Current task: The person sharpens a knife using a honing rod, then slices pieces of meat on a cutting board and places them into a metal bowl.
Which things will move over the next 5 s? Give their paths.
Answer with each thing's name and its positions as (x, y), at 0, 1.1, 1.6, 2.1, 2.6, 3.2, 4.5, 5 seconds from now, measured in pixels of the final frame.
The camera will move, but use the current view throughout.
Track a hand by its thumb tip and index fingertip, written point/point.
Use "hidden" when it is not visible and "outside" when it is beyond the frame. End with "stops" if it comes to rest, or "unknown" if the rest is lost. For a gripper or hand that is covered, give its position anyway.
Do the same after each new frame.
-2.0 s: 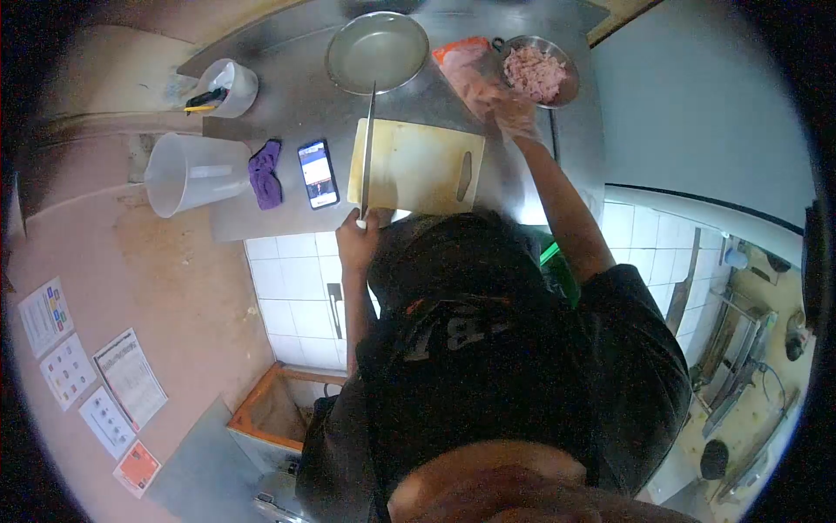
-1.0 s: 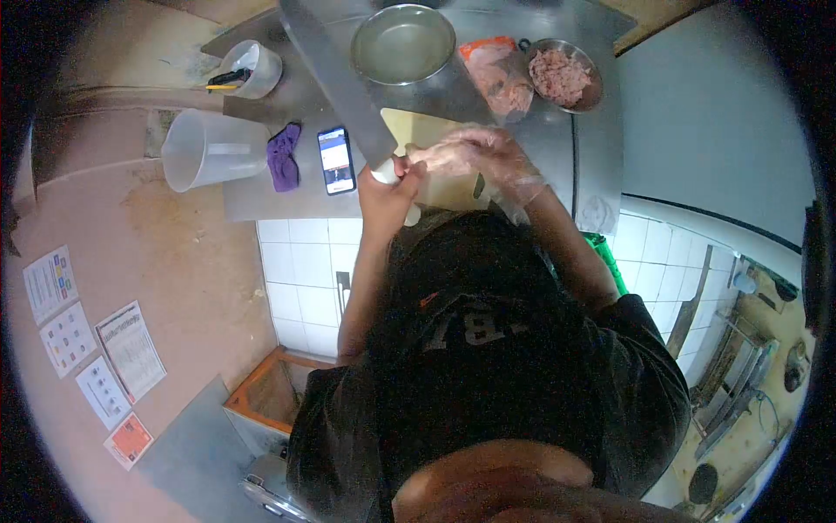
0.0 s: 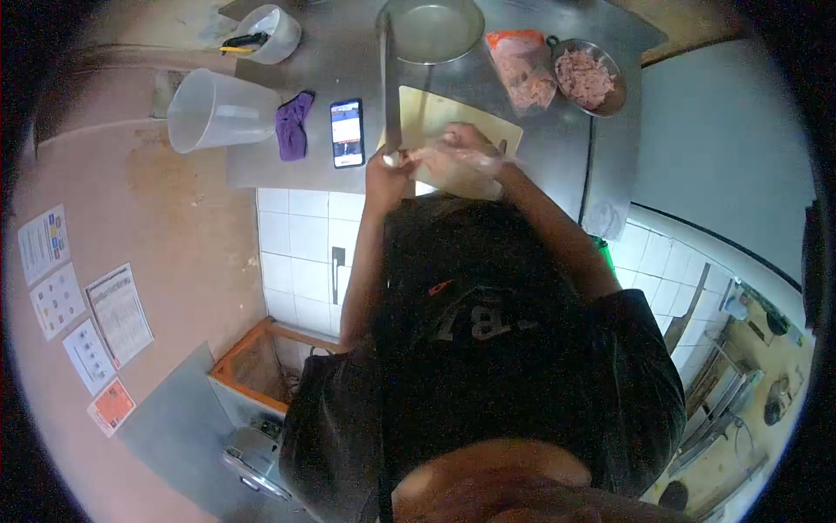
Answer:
long knife with white handle: (391, 94) (426, 152) (448, 121) (427, 146) (415, 147) (413, 149) (421, 149) (433, 135)
raw chicken piece: (447, 165) (435, 150) (450, 185) (441, 151) (441, 139) (441, 133) (438, 142) (451, 164)
left hand: (416, 162)/(405, 149) (406, 197)/(395, 192) (430, 148)/(424, 157) (414, 170)/(405, 175) (398, 183)/(388, 192) (392, 183)/(381, 192) (405, 181)/(396, 189) (421, 155)/(412, 168)
right hand: (446, 143)/(437, 143) (434, 164)/(416, 146) (435, 200)/(436, 194) (438, 157)/(444, 148) (452, 148)/(463, 136) (453, 125)/(461, 120) (438, 158)/(435, 137) (469, 168)/(467, 158)

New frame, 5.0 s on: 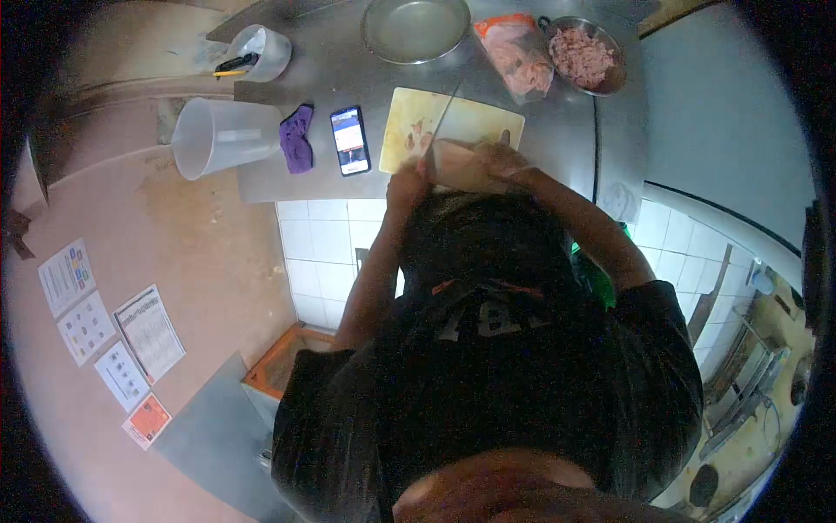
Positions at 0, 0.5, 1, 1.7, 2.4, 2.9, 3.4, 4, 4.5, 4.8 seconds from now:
long knife with white handle: (435, 133) (425, 135) (411, 131) (430, 128) (427, 148) (425, 148) (429, 148) (440, 137) (428, 145) (433, 147)
raw chicken piece: (457, 160) (475, 173) (446, 142) (448, 141) (449, 140) (446, 141) (447, 144) (477, 158) (454, 137) (453, 140)
left hand: (425, 155)/(418, 168) (420, 163)/(409, 172) (437, 183)/(415, 183) (429, 177)/(424, 172) (413, 189)/(409, 191) (407, 188)/(404, 190) (409, 187)/(403, 194) (426, 175)/(415, 176) (412, 178)/(407, 185) (417, 184)/(413, 189)
right hand: (475, 162)/(473, 152) (465, 182)/(463, 178) (474, 136)/(479, 107) (446, 143)/(448, 128) (453, 144)/(445, 132) (455, 144)/(459, 141) (446, 150)/(462, 145) (463, 174)/(466, 166) (444, 147)/(441, 138) (460, 147)/(463, 138)

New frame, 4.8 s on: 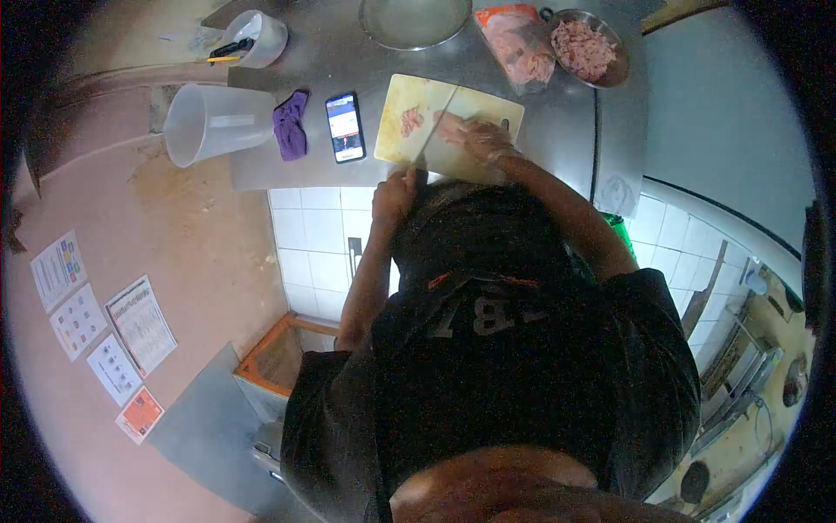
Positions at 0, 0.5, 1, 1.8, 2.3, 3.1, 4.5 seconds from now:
long knife with white handle: (430, 135) (451, 111) (422, 133) (457, 106) (429, 137) stops
raw chicken piece: (451, 128) (460, 158) (447, 137) (457, 171) (470, 139) (448, 129) (451, 135)
left hand: (413, 171)/(408, 177) (440, 135)/(432, 144) (414, 161)/(404, 164) (451, 128)/(444, 139) (413, 168)/(403, 175) (415, 175)/(402, 179) (416, 175)/(406, 179)
right hand: (457, 135)/(461, 127) (456, 164)/(454, 152) (445, 139)/(440, 130) (450, 174)/(447, 168) (464, 142)/(470, 132) (453, 135)/(467, 133) (464, 145)/(458, 132)

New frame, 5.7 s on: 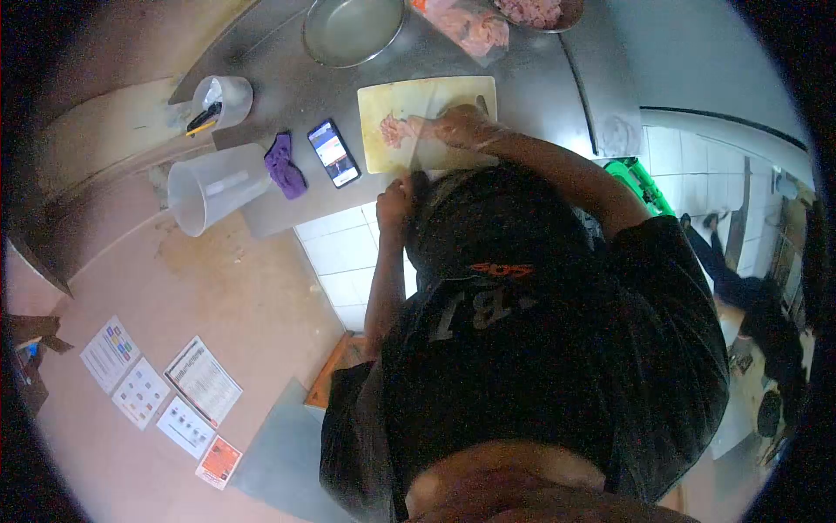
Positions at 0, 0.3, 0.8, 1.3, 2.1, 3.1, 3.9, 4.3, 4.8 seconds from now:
long knife with white handle: (421, 133) (437, 107) (408, 136) (427, 129) (410, 126) (406, 136) (444, 104) (412, 134) (434, 132)
raw chicken piece: (430, 128) (452, 156) (434, 127) (437, 127) (449, 134) (437, 136) (454, 160) (450, 132) (443, 132)
left hand: (412, 179)/(404, 184) (437, 132)/(429, 127) (402, 168)/(396, 173) (419, 168)/(411, 175) (408, 168)/(399, 174) (406, 182)/(397, 189) (439, 143)/(430, 133) (407, 176)/(401, 186) (421, 179)/(415, 178)
right hand: (443, 133)/(438, 119) (451, 168)/(447, 160) (432, 135)/(420, 129) (437, 140)/(431, 127) (454, 136)/(440, 126) (443, 136)/(438, 125) (448, 163)/(444, 155) (450, 144)/(435, 140) (435, 139)/(422, 117)

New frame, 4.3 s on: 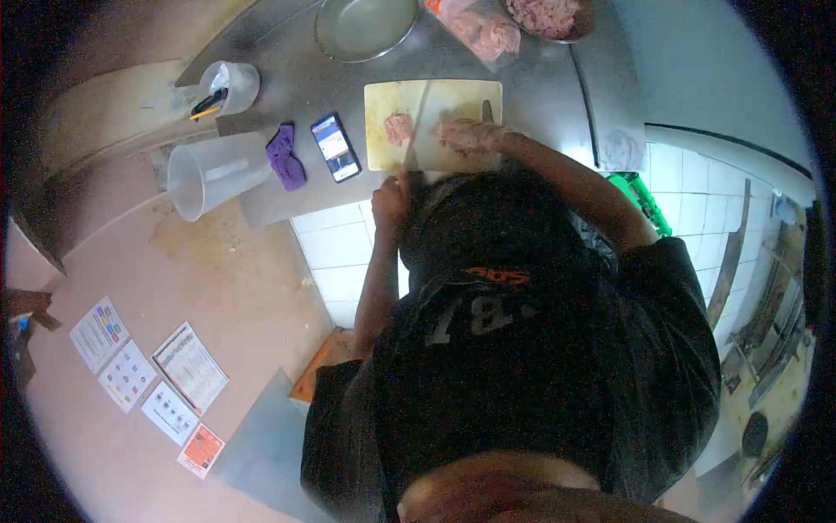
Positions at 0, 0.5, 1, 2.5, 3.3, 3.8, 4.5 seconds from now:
long knife with white handle: (415, 133) (438, 133) (412, 137) (361, 122) (379, 111) (387, 110) (400, 109)
small heap of chopped chicken: (398, 128) (398, 128) (398, 128) outside hidden hidden hidden
left hand: (408, 175)/(401, 185) (421, 180)/(415, 178) (409, 175)/(401, 179) (372, 178)/(393, 188) (381, 171)/(396, 181) (385, 165)/(393, 169) (391, 177)/(393, 182)
right hand: (453, 146)/(438, 142) (438, 140)/(427, 118) (459, 143)/(458, 134) outside (459, 115)/(453, 109) (558, 5)/outside (495, 35)/(490, 27)

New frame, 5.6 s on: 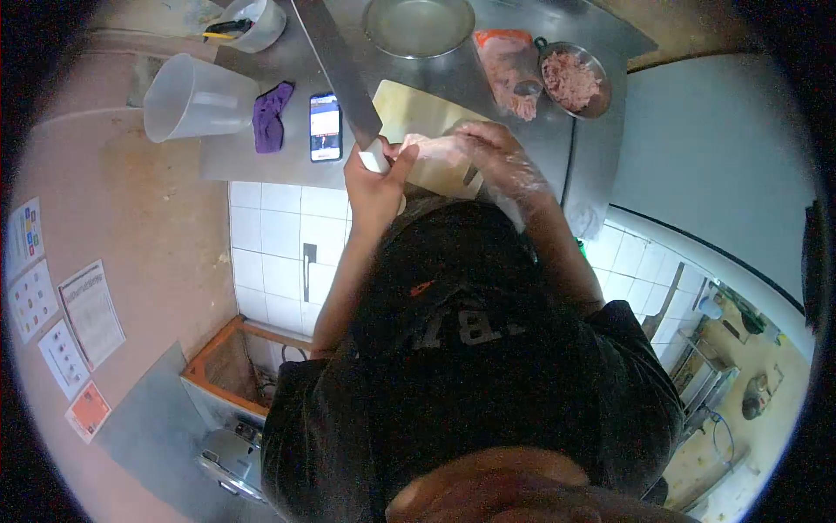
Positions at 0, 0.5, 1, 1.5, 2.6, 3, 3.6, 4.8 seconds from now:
long knife with white handle: (342, 81) (341, 81) (328, 86) (339, 93) (374, 86) (395, 94) (371, 106) (384, 120)
raw chicken piece: (431, 149) (420, 163) (422, 160) (434, 145) (435, 163) (428, 165) (455, 160) (427, 160)
left hand: (411, 151)/(390, 157) (405, 157)/(387, 158) (386, 152)/(373, 154) (355, 149)/(348, 154) (405, 152)/(391, 151) (415, 156)/(403, 152) (400, 165)/(387, 168) (360, 172)/(368, 190)
right hand: (460, 143)/(454, 142) (417, 164)/(413, 155) (444, 160)/(432, 153) (441, 160)/(430, 146) (422, 169)/(430, 166) (428, 170)/(441, 163) (448, 160)/(446, 157) (449, 182)/(450, 170)

